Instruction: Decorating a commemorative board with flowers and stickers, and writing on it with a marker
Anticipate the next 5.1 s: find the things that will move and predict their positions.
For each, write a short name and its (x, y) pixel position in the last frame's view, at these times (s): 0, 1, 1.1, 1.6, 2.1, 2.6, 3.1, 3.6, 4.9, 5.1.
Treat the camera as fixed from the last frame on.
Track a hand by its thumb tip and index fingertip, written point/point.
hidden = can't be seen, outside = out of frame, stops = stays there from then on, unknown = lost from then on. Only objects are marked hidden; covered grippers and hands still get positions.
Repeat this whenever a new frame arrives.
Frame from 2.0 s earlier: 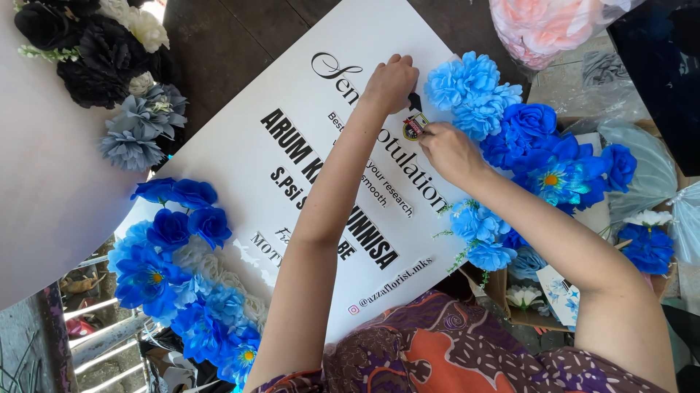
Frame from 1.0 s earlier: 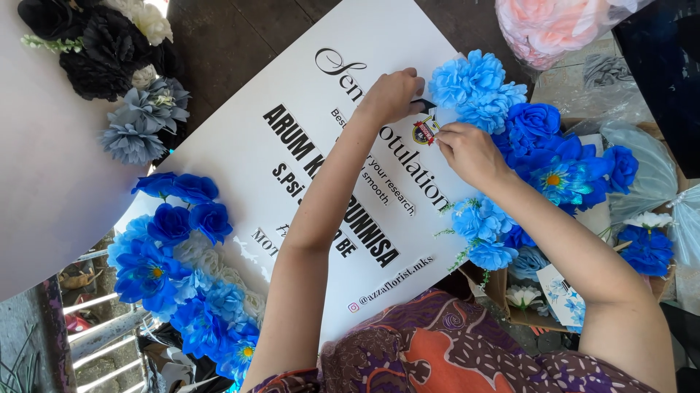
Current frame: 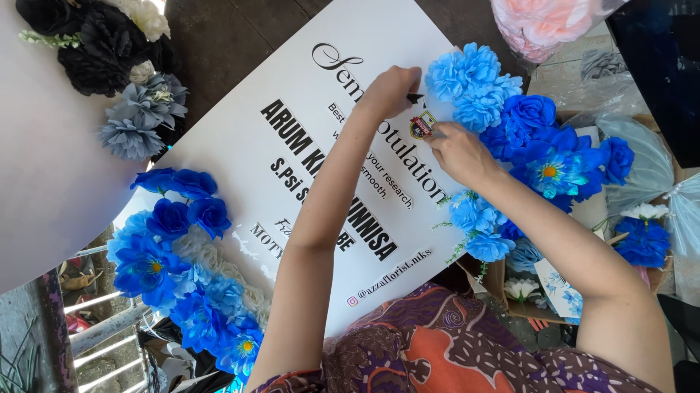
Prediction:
black graduation cap sticker: (415, 98) (344, 49) (354, 45) (372, 49) (368, 48) (368, 46) (363, 45) (371, 45) (319, 79) (303, 79)
left hand: (405, 106)/(411, 90) (334, 43)/(338, 39) (343, 35)/(350, 33) (363, 34)/(366, 34) (341, 48)/(368, 43) (344, 44)/(361, 40) (324, 35)/(344, 19) (359, 44)/(362, 30) (297, 80)/(316, 73) (285, 83)/(294, 75)
right hand: (437, 146)/(427, 139) (440, 111)/(430, 103) (436, 111)/(426, 105) (440, 115)/(432, 107) (441, 116)/(435, 108) (442, 118)/(434, 110) (443, 120)/(435, 111) (440, 121)/(434, 114) (436, 133)/(428, 125) (432, 135)/(425, 126)

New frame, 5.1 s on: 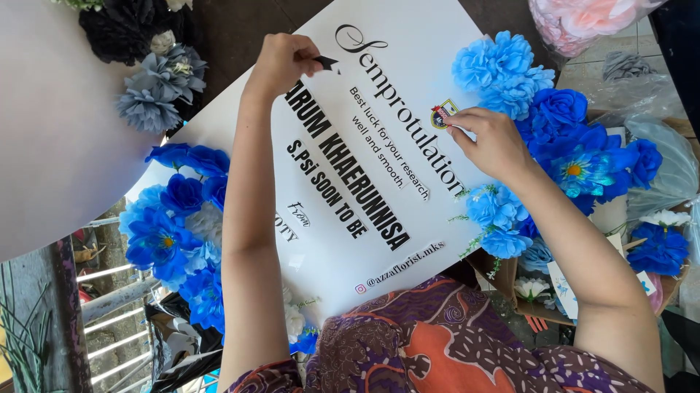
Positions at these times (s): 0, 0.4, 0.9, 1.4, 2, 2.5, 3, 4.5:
black graduation cap sticker: (326, 63) (311, 65) (314, 67) (313, 69) (412, 198) (429, 229) (427, 237) (420, 237)
left hand: (307, 66)/(317, 58) (293, 61)/(305, 54) (300, 61)/(305, 52) (300, 61)/(302, 52) (412, 186)/(412, 183) (432, 211)/(443, 201) (426, 218)/(435, 210) (389, 290)/(393, 290)
right hand: (454, 130)/(448, 121) (450, 136)/(444, 126) (450, 135)/(444, 127) (454, 135)/(448, 125) (466, 173)/(457, 163) (517, 210)/(513, 201) (448, 258)/(441, 252) (429, 250)/(421, 243)

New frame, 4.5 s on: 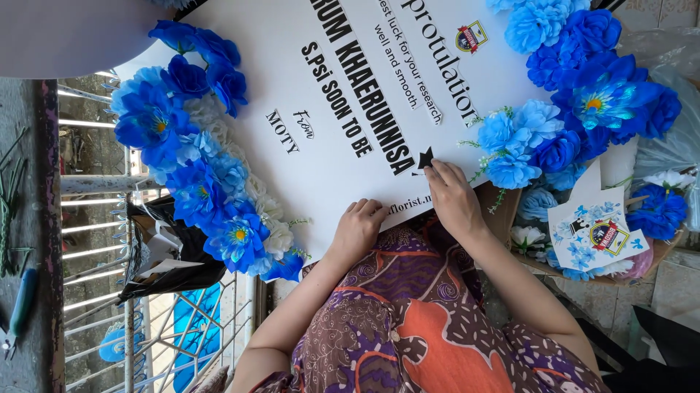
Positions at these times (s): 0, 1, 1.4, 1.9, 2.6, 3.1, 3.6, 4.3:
left hand: (383, 211)/(387, 212) (380, 211)/(388, 212) (381, 211)/(388, 211) (382, 211)/(385, 213) (383, 211)/(383, 216) (369, 200)/(371, 200) (349, 167)/(353, 153) (361, 173)/(366, 167)
right hand: (432, 176)/(424, 168) (433, 171)/(424, 165) (435, 169)/(428, 163) (442, 171)/(435, 166) (436, 181)/(431, 174) (425, 162)/(432, 140) (433, 164)/(432, 149) (432, 170)/(433, 151)

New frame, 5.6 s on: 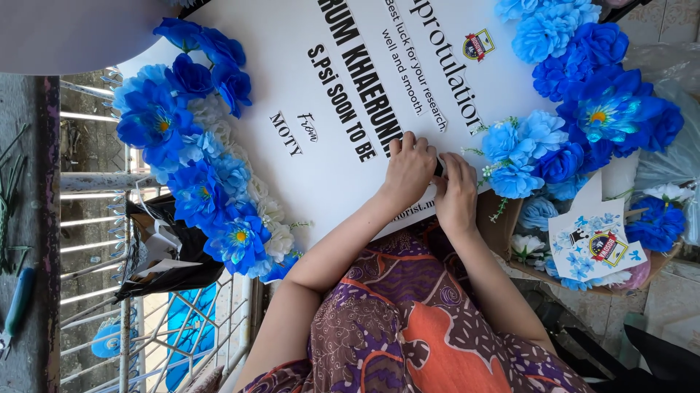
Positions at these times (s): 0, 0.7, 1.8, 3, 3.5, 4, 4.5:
black graduation cap sticker: (439, 167) (436, 165) (356, 85) (321, 34) (326, 39) (334, 39) (328, 37)
left hand: (420, 168)/(424, 157) (423, 167)/(421, 163) (342, 90)/(339, 75) (306, 41)/(301, 23) (310, 43)/(308, 23) (293, 26)/(288, 19) (323, 45)/(314, 22)
right hand: (435, 174)/(441, 155) (434, 173)/(440, 153) (387, 125)/(387, 95) (353, 148)/(334, 129) (353, 149)/(336, 131) (419, 170)/(406, 156) (454, 163)/(449, 148)

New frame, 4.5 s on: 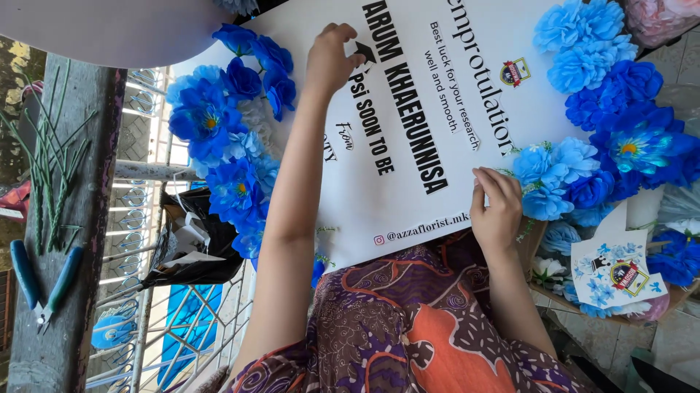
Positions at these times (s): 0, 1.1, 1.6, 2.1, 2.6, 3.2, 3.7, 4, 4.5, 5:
black graduation cap sticker: (365, 52) (365, 60) (372, 1) outside (388, 0) stops
left hand: (359, 60)/(354, 38) (360, 68)/(360, 52) outside outside outside (371, 143)/(367, 108) (374, 158)/(367, 124) (375, 158)/(367, 125) (377, 175)/(371, 148) (375, 225)/(373, 200)
right hand: (479, 185)/(475, 171) (461, 178)/(457, 165) (430, 160)/(427, 147) (422, 159)/(421, 145) (435, 168)/(421, 146) (460, 175)/(449, 162) (470, 201)/(460, 189) (470, 207)/(461, 195) (473, 216)/(466, 205) (471, 232)/(467, 225)

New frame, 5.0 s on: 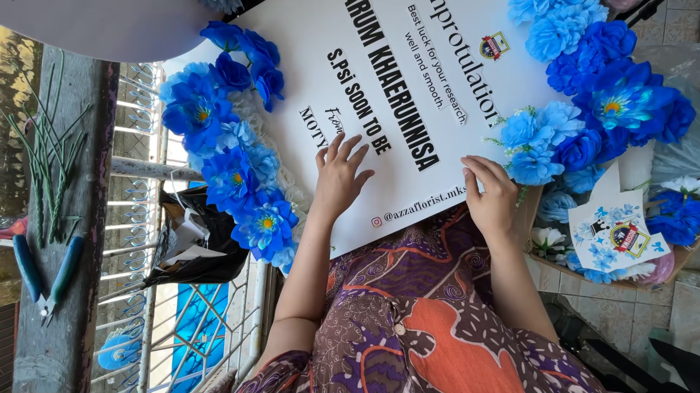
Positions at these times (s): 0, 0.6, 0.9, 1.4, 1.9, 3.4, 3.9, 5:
small shield crest sticker: (494, 46) (494, 46) (494, 46) (494, 46) (494, 46) (494, 46) (494, 46) (485, 29)
left hand: (372, 174)/(368, 148) (369, 208)/(369, 184) (393, 236)/(400, 227) (400, 252)/(408, 231) (399, 247)/(407, 226) (388, 203)/(395, 194) (390, 173)/(394, 159) outside
right hand: (466, 167)/(462, 159) (485, 197)/(481, 190) (473, 222)/(462, 214) (461, 225)/(445, 214) (460, 220)/(443, 207) (481, 192)/(462, 180) (517, 42)/(528, 11) outside

